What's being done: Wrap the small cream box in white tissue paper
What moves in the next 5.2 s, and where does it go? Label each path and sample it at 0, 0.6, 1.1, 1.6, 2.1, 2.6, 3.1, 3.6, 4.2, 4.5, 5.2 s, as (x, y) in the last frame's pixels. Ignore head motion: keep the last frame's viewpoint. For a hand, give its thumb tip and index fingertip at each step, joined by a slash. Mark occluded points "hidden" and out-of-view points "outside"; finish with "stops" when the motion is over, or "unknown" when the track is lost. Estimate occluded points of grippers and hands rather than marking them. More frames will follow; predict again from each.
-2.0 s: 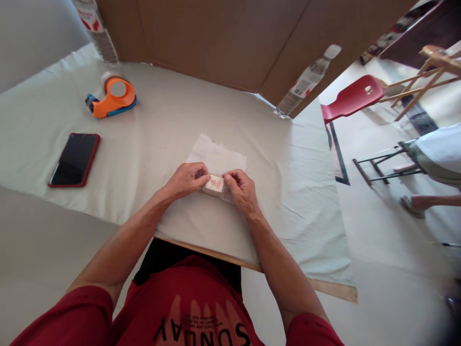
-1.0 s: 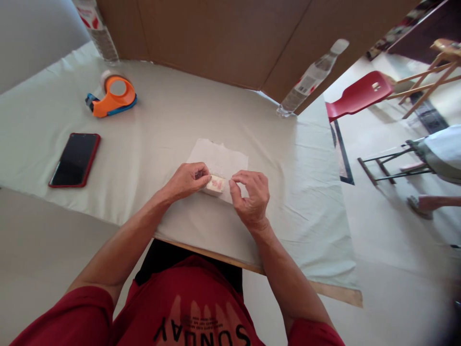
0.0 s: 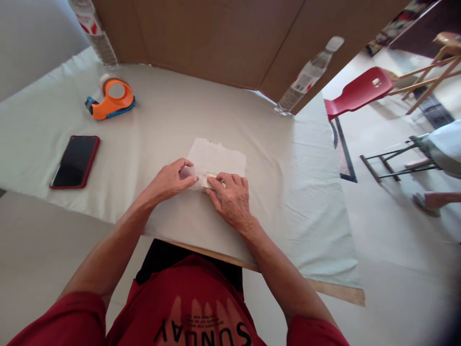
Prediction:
small cream box: (210, 181) (209, 180) (208, 178) (210, 183) (215, 184) (219, 185) (218, 185) (215, 185) stops
white tissue paper: (216, 163) (215, 163) (218, 163) (225, 166) (226, 172) (225, 171) (223, 168) (217, 166) (217, 167) (217, 167) (219, 162)
left hand: (195, 178)/(192, 169) (193, 177)/(182, 172) (199, 174)/(193, 174) (202, 180)/(210, 180) unknown
right hand: (207, 189)/(207, 181) (207, 189)/(206, 179) (205, 186)/(204, 181) (213, 190)/(210, 182) (239, 191)/(242, 190) (228, 182)/(242, 167) (226, 176)/(236, 160) (221, 190)/(223, 169) (227, 182)/(228, 163) (222, 167)/(224, 165) (216, 164)/(216, 161)

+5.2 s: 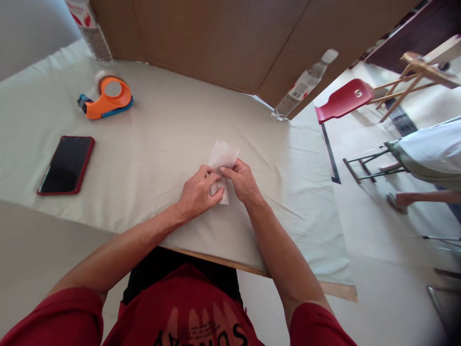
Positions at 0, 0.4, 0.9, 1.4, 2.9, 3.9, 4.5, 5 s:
small cream box: (216, 189) (218, 187) (221, 189) (218, 180) (218, 191) stops
white tissue paper: (223, 166) (221, 187) (223, 188) (219, 179) (216, 190) stops
left hand: (219, 187)/(219, 180) (220, 188)/(218, 171) (216, 189)/(218, 180) (221, 185)/(220, 174) (220, 186)/(218, 186) (216, 184)/(218, 185) (212, 180)/(214, 179) (210, 179)/(212, 176)
right hand: (221, 168)/(219, 165) (224, 190)/(220, 186) (221, 191)/(220, 183) (222, 183)/(219, 174) (220, 177)/(217, 181) (221, 183)/(214, 183) (214, 196)/(211, 182) (222, 191)/(227, 173)

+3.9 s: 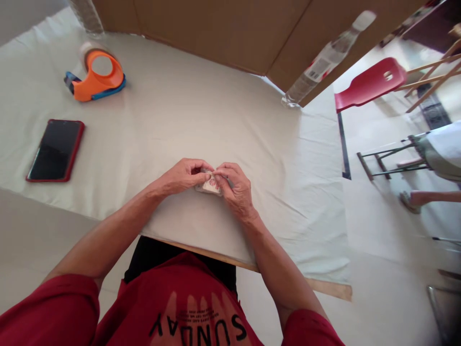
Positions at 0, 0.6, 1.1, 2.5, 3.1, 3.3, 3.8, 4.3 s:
white tissue paper: (210, 184) (210, 181) (211, 181) (218, 167) stops
left hand: (212, 176)/(215, 177) (208, 172)/(211, 171) (205, 171)/(209, 167) (210, 166)/(215, 156) (205, 160)/(205, 162) (198, 154)/(196, 155) (202, 163)/(201, 161) (189, 149)/(186, 151)
right hand: (217, 175)/(211, 175) (210, 188)/(208, 174) (218, 184)/(225, 164) (232, 117)/(230, 127) (226, 158)/(227, 160) (239, 155)/(236, 164) (236, 157)/(230, 165) (247, 155)/(244, 159)

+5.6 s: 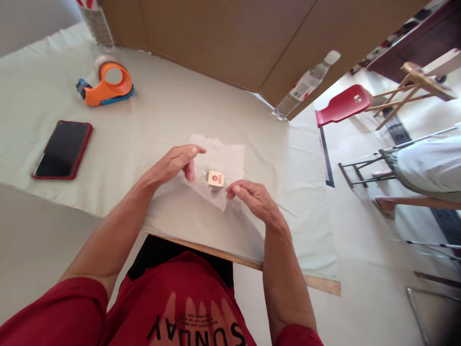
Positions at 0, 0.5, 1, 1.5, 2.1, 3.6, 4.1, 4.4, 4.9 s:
small cream box: (215, 180) (214, 179) (263, 180) (263, 180) (256, 174) (214, 175) (214, 174) (213, 178) (209, 178)
white tissue paper: (215, 167) (215, 167) (215, 167) (215, 167) (215, 167) (214, 160) (213, 156) (216, 160) (214, 160)
left hand: (200, 153)/(205, 157) (202, 183)/(207, 170) (206, 192)/(208, 165) (202, 194)/(205, 161) (202, 193)/(206, 159) (207, 180)/(209, 165) (207, 170)/(203, 172) stops
right hand: (230, 186)/(226, 194) (215, 187)/(216, 169) (260, 181)/(271, 166) (220, 200)/(222, 180) (250, 181)/(259, 166) (225, 177)/(223, 180) (220, 171)/(222, 174) (222, 172)/(223, 176) (212, 182)/(211, 178)

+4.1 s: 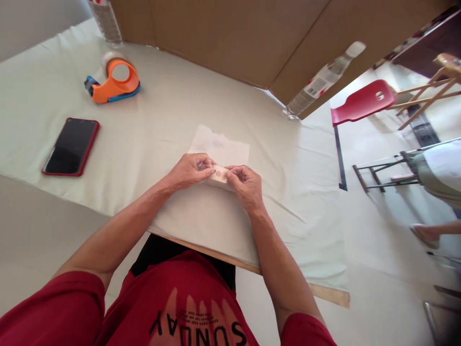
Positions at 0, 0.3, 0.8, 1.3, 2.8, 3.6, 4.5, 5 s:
white tissue paper: (220, 157) (222, 161) (220, 161) (216, 163) (233, 171) (227, 170) (221, 165) (220, 166)
left hand: (213, 171)/(208, 173) (212, 171)/(207, 173) (213, 171)/(208, 173) (194, 169)/(187, 163) (212, 178)/(214, 174) (216, 181)/(217, 178) (216, 184)/(223, 173) (217, 180)/(219, 174)
right hand: (226, 172)/(228, 176) (228, 173)/(230, 177) (217, 183)/(216, 179) (213, 184)/(208, 175) (236, 187)/(232, 180) (237, 183)/(245, 175) (226, 181)/(228, 165) (228, 185)/(225, 162)

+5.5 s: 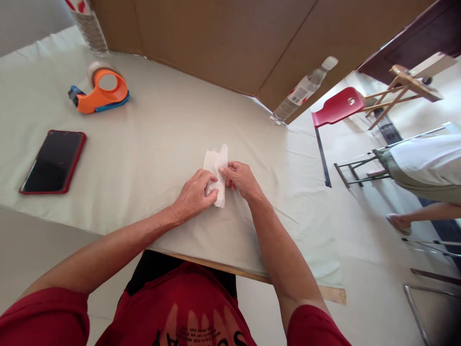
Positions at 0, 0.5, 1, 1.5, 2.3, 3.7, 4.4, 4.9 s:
white tissue paper: (216, 174) (217, 171) (217, 190) (213, 189) (214, 186) (212, 193) stops
left hand: (212, 190)/(216, 182) (213, 189)/(220, 184) (213, 189)/(212, 178) (203, 196)/(213, 184) (212, 191)/(215, 178) stops
right hand: (218, 169)/(220, 169) (218, 163)/(218, 161) (221, 191)/(218, 190) (217, 197)/(215, 190) (217, 189)/(216, 173) (219, 180)/(213, 181) (215, 189)/(213, 189) (209, 205)/(210, 186)

